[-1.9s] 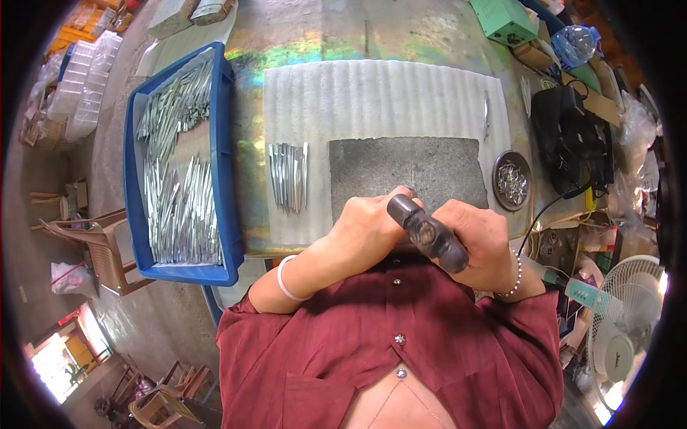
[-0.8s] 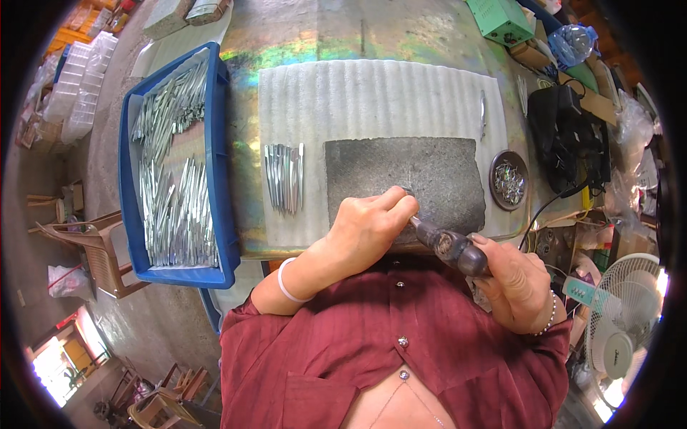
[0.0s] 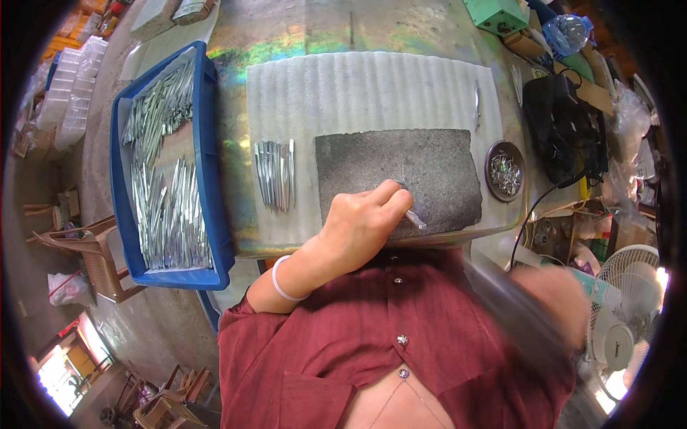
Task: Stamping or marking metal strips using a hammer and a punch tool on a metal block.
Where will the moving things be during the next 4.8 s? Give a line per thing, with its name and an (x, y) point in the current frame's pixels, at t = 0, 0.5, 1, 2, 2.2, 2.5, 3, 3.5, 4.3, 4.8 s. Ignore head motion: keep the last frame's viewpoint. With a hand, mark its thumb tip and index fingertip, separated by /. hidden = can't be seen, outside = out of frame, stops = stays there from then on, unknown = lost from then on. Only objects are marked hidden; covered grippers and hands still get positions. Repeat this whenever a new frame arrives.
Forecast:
ball-peen hammer with wooden handle: (517, 313) (443, 172) (429, 166) stops
slim metal strip: (411, 217) (328, 175) (345, 172) (407, 201) (397, 203) (400, 214) (401, 217) (406, 227) (417, 238) (423, 248)
left hand: (397, 213)/(400, 206) (344, 178)/(363, 185) (374, 194)/(369, 163) (404, 214)/(408, 190) (398, 219)/(397, 200) (402, 226)/(404, 213) (408, 233)/(404, 224) (415, 214)/(406, 211) (432, 220)/(422, 225) (440, 226)/(429, 232)
right hand: (529, 315)/(534, 292) (457, 197)/(456, 159) (502, 156)/(501, 139) (428, 217)/(426, 208) (416, 208)/(417, 198) (410, 217)/(416, 200) (410, 217)/(419, 208) (414, 172)/(424, 190) (436, 185)/(438, 201) (448, 194)/(448, 209)

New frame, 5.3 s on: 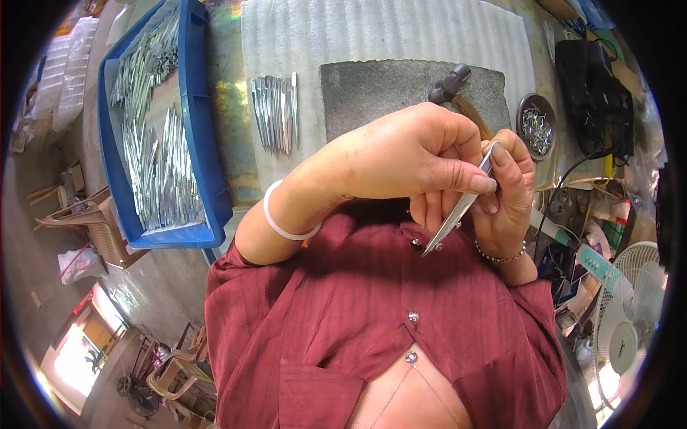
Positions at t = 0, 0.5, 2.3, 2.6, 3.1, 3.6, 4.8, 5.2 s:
slim metal strip: (465, 199) (457, 198) (468, 205) (467, 198) (465, 192) (465, 197) (455, 172) (377, 126)
left hand: (489, 180)/(469, 182) (477, 170)/(464, 177) (495, 186)/(473, 190) (494, 173)/(473, 181) (493, 165)/(475, 175) (492, 176)/(474, 181) (473, 154)/(453, 160) (374, 116)/(361, 98)
right hand: (502, 144)/(497, 159) (487, 138)/(483, 153) (501, 148)/(496, 159) (499, 141)/(493, 156) (499, 139)/(491, 151) (503, 146)/(494, 151) (498, 111)/(487, 124) (499, 17)/(504, 14)

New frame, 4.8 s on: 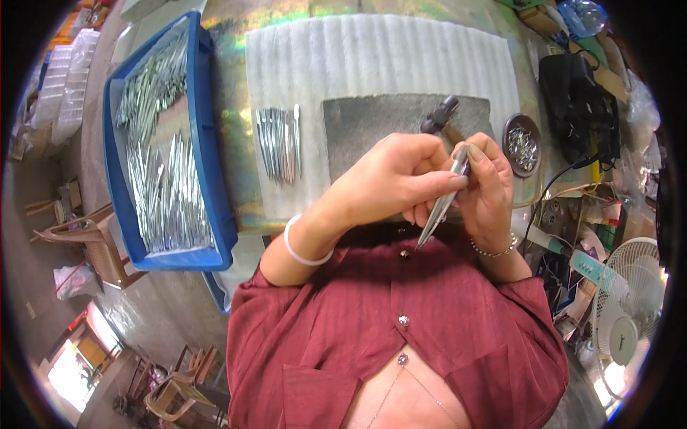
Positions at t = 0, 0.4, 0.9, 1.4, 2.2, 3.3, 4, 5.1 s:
slim metal strip: (444, 197) (376, 163) (421, 196) (382, 226) (382, 225) (378, 219) (262, 172) hidden
bunch of metal strips: (279, 144) (279, 144) (279, 144) (279, 144) (279, 144) (279, 144) (279, 144) (277, 126)
left hand: (460, 181)/(443, 188) (374, 154)/(362, 138) (400, 213)/(392, 210) (389, 243)/(383, 237) (390, 242)/(398, 220) (385, 233)/(397, 216) (262, 165)/(260, 153) (288, 130)/(273, 105)
right hand: (482, 140)/(472, 152) (484, 44)/(488, 40) (430, 195)/(424, 182) (381, 197)/(383, 199) (375, 194)/(374, 197) (366, 180)/(370, 189) (485, 59)/(488, 45) (454, 168)/(452, 134)

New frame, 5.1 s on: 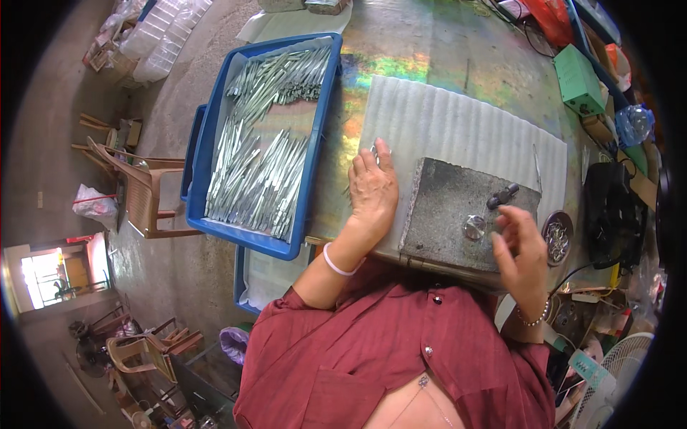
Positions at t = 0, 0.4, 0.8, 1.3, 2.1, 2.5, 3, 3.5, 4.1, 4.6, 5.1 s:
bunch of metal strips: (372, 161) (373, 143) (343, 143) (453, 224) (464, 229) (429, 279) (436, 235) (425, 212) (422, 282) (423, 279) (439, 261)
left hand: (380, 168)/(376, 142) (362, 148)/(351, 123) (356, 157)/(336, 117) (464, 227)/(464, 187) (453, 256)/(465, 210) (457, 265)/(470, 259) (457, 269)/(469, 247) (450, 216)/(447, 211) (433, 303)/(445, 300) (426, 292)/(441, 278) (443, 270)/(457, 260)
right hand: (502, 235)/(508, 208) (444, 252)/(445, 229) (449, 261)/(452, 239) (419, 241)/(464, 172) (469, 262)/(460, 234) (451, 268)/(455, 253) (412, 275)/(410, 272) (457, 284)/(448, 271) (427, 286)/(414, 267) (428, 269)/(415, 261) (444, 250)/(430, 245)

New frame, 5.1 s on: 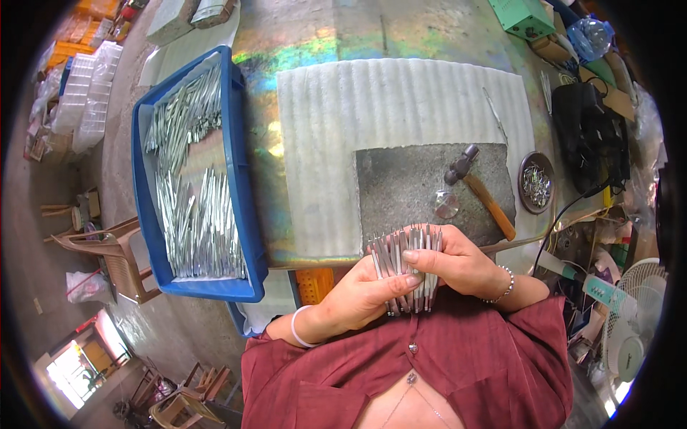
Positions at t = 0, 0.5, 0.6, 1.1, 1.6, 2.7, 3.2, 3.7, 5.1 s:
left hand: (413, 276)/(428, 257) (410, 282)/(417, 254) (414, 277)/(424, 255) (416, 280)/(422, 257) (408, 273)/(421, 262) (414, 266)/(425, 251) (412, 262)/(423, 242) (399, 254)/(419, 239) (400, 260)/(422, 246)
right hand: (408, 255)/(391, 252) (405, 256)/(384, 253) (406, 252)/(380, 249) (409, 265)/(387, 245) (408, 252)/(387, 245) (418, 241)/(391, 235) (415, 242)/(397, 245) (418, 238)/(397, 236) (405, 240)/(400, 238)

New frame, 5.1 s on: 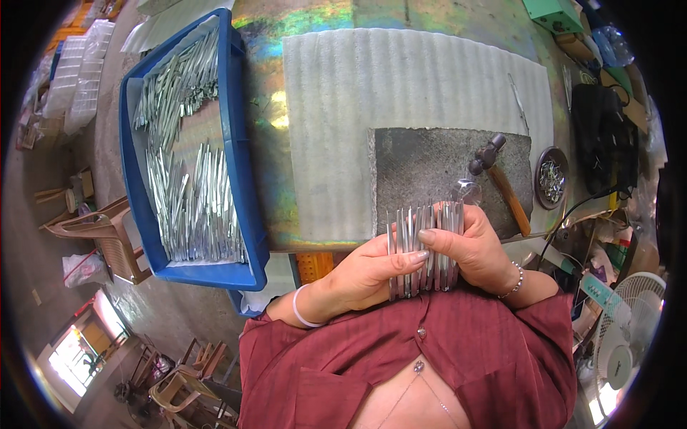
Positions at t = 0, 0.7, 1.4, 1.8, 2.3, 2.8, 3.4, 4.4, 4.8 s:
bunch of metal strips: (425, 249) (422, 248) (420, 248) (418, 248) (430, 251) (452, 250) (451, 247) (442, 252) (443, 248)
left hand: (419, 255)/(440, 239) (415, 263)/(433, 239) (418, 262)/(434, 241) (418, 261)/(434, 245) (425, 254)/(443, 244) (450, 260)/(466, 249) (447, 263)/(462, 249) (433, 266)/(451, 254) (433, 265)/(450, 242)
right hand: (425, 233)/(419, 230) (419, 232)/(414, 228) (417, 237)/(405, 232) (415, 238)/(408, 235) (429, 239)/(422, 235) (455, 239)/(443, 235) (454, 236)/(445, 228) (457, 233)/(424, 221) (466, 227)/(433, 213)

